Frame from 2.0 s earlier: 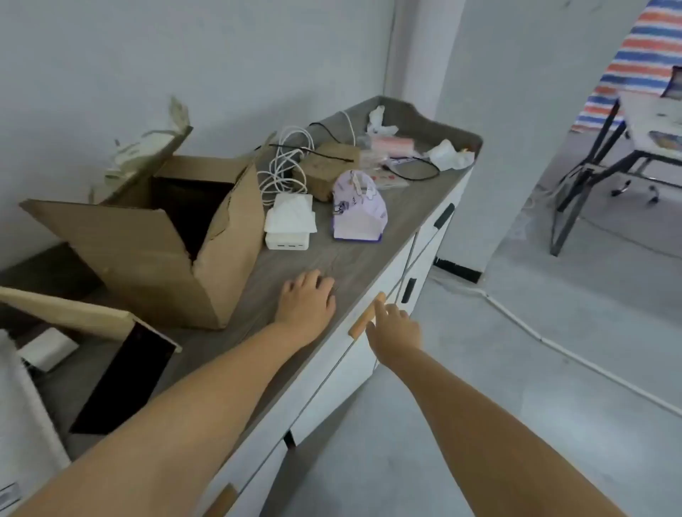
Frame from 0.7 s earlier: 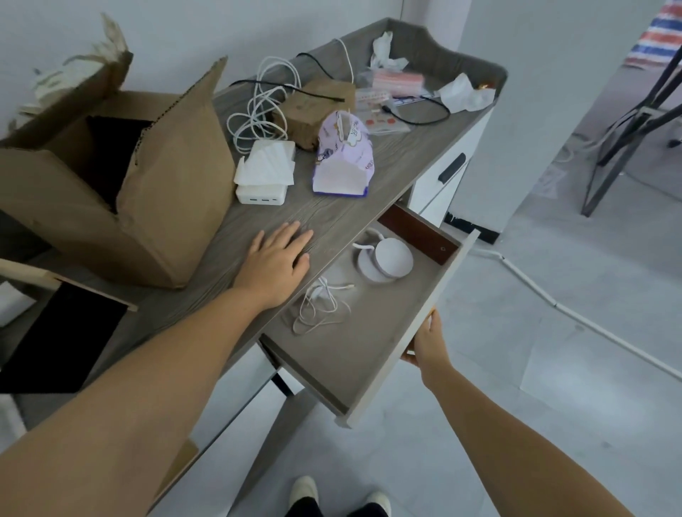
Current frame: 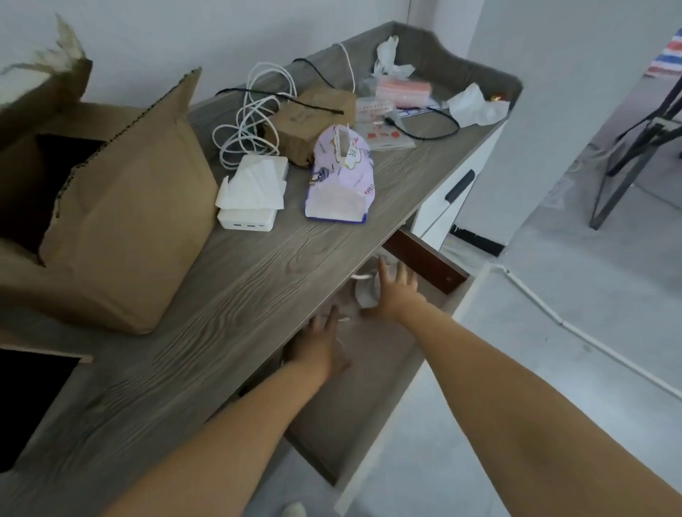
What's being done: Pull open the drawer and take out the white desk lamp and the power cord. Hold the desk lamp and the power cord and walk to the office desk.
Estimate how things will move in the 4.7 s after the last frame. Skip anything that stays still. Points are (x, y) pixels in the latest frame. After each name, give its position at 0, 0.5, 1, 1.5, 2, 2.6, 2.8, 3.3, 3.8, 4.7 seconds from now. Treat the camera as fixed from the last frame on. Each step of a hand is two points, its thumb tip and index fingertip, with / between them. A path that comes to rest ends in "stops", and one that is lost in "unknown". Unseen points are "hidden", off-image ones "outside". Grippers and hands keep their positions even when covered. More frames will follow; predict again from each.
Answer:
white-fronted drawer with wooden handle: (378, 362) (378, 362) (378, 362) (378, 362) (378, 362) (355, 343) (341, 331) (329, 312) (329, 312) hidden
white gooseneck desk lamp: (373, 290) (370, 292) (398, 306) (470, 307) (462, 364) (430, 313) (396, 297) (401, 293) outside outside
white power cord with plug adapter: (332, 322) (334, 347) (354, 359) (367, 310) (318, 261) (324, 257) (323, 257) (324, 258) (559, 325) outside
left hand: (349, 359)/(335, 301) (323, 325)/(325, 320) (348, 359)/(348, 343) (376, 320)/(380, 309) (310, 259)/(310, 240) (314, 253)/(316, 236) (313, 256)/(316, 235) (315, 257)/(318, 239) (528, 305)/(532, 288) outside
right hand: (360, 312)/(380, 256) (355, 315)/(376, 255) (371, 309)/(412, 265) (431, 292)/(452, 281) (456, 335)/(457, 337) (434, 286)/(433, 296) (396, 269)/(399, 278) (387, 262)/(397, 274) (639, 371)/outside outside

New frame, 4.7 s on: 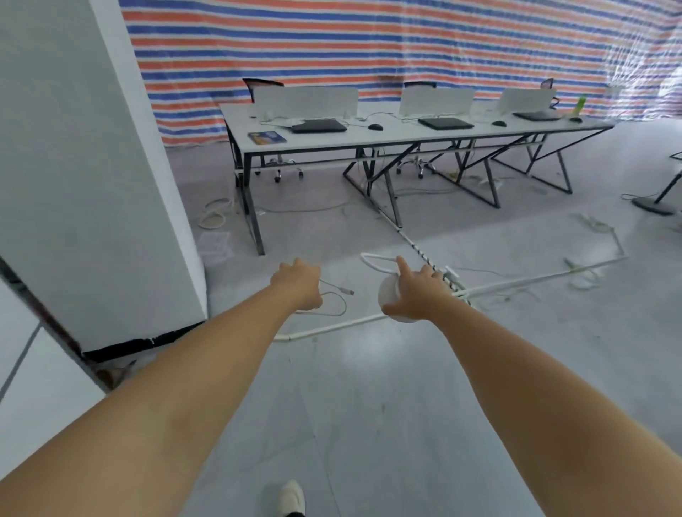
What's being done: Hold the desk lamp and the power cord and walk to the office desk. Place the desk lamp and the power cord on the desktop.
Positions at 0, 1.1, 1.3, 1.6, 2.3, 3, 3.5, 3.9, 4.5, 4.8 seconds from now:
white gooseneck desk lamp: (393, 292) (406, 135) (409, 132) (425, 119) (487, 115) (525, 111) (545, 108) (544, 106) (533, 103) (524, 105)
white power cord with plug adapter: (326, 298) (376, 145) (385, 139) (405, 122) (463, 117) (506, 111) (526, 113) (527, 113) (517, 112) (511, 114)
left hand: (313, 297)/(313, 280) (370, 147)/(371, 148) (380, 141)/(380, 142) (403, 125)/(402, 123) (461, 118)/(460, 119) (503, 113)/(502, 113) (522, 114)/(522, 115) (521, 115)/(520, 115) (513, 114)/(510, 114) (506, 117)/(503, 116)
right hand: (382, 309)/(399, 258) (401, 157)/(413, 138) (404, 152)/(417, 135) (420, 135)/(436, 123) (482, 126)/(496, 116) (521, 121)/(532, 113) (540, 118)/(547, 110) (540, 117)/(543, 110) (528, 114)/(527, 109) (519, 117)/(515, 112)

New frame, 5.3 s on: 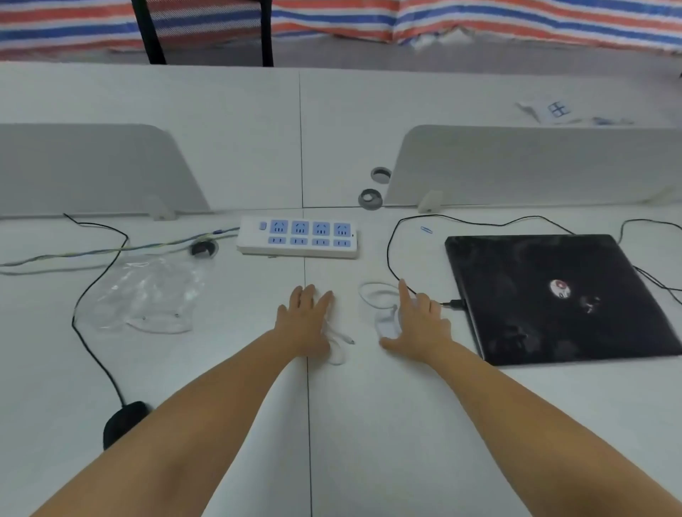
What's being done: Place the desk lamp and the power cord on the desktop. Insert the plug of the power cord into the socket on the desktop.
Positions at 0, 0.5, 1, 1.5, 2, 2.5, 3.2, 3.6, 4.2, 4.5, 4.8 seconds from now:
white power cord with plug adapter: (335, 341) (303, 330) (284, 345) (269, 327) (307, 302) (288, 291) (302, 307) (308, 301) (297, 296) (294, 298) (287, 296)
left hand: (328, 341)/(329, 292) (246, 317)/(249, 299) (241, 344)/(253, 341) (245, 323)/(247, 320) (301, 316)/(320, 299) (278, 318)/(286, 318) (283, 319)/(273, 344) (304, 269)/(297, 292) (275, 285)/(290, 290) (278, 276)/(293, 270) (258, 257)/(271, 256)
right hand: (377, 341)/(402, 279) (325, 282)/(314, 275) (291, 320)/(316, 308) (301, 276)/(304, 286) (308, 237)/(293, 249) (382, 106)/(346, 116) (328, 226)/(328, 214) (326, 226)/(325, 209) (326, 227)/(329, 219) (326, 232)/(333, 229) (329, 236)/(329, 230)

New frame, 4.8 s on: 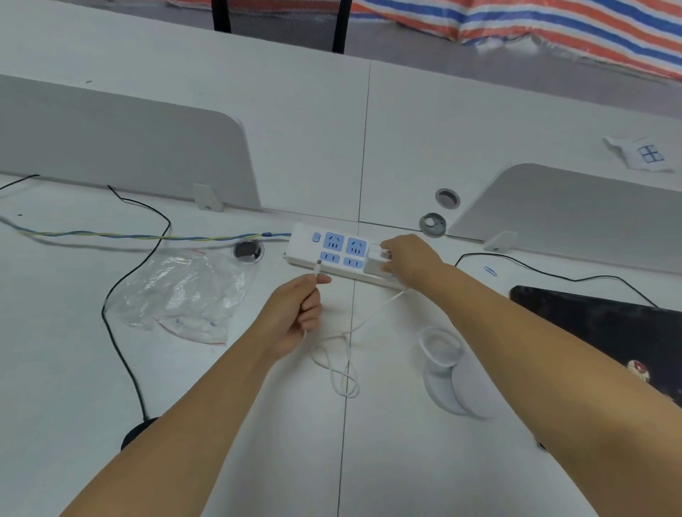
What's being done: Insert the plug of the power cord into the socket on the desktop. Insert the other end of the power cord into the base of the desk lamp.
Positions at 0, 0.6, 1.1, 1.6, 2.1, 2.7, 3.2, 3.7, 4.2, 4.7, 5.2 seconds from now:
white gooseneck desk lamp: (458, 378) (458, 378) (458, 378) (458, 378) (458, 378) (454, 374) (530, 402) (523, 458) (529, 433) (535, 417) (525, 402)
white power cord with plug adapter: (343, 336) (313, 367) (287, 348) (331, 421) (387, 367) (385, 326) (408, 387) (426, 504) outside (431, 491) (433, 456)
left hand: (313, 280)/(329, 282) (260, 238)/(276, 243) unknown
right hand: (388, 264)/(394, 261) (375, 340)/(363, 346) (374, 356)/(371, 357) (360, 358)/(347, 338) (472, 419)/(527, 393) (441, 372)/(476, 343) (519, 410)/(508, 339) (533, 458)/(514, 357) (508, 421)/(532, 343) (511, 416)/(541, 335) (504, 403)/(537, 323)

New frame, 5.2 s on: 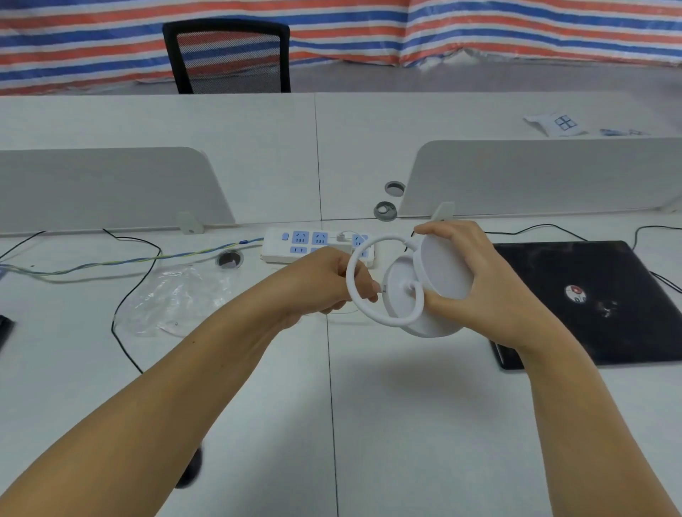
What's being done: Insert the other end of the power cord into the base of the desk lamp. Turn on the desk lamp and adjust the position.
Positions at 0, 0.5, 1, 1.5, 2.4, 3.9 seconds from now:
white gooseneck desk lamp: (420, 285) (408, 306) (405, 324) (424, 322) (416, 291) (401, 297)
white power cord with plug adapter: (343, 311) (328, 316) (327, 291) (331, 281) stops
left hand: (374, 290)/(372, 304) (368, 294)/(372, 300) (340, 293)/(356, 290) (430, 316)/(432, 287) (435, 284)/(440, 221) (374, 359)/(366, 340)
right hand: (408, 291)/(415, 229) (401, 309)/(405, 267) (396, 327)/(404, 293) (396, 357)/(455, 314) (390, 336)/(433, 310) (411, 357)/(425, 324)

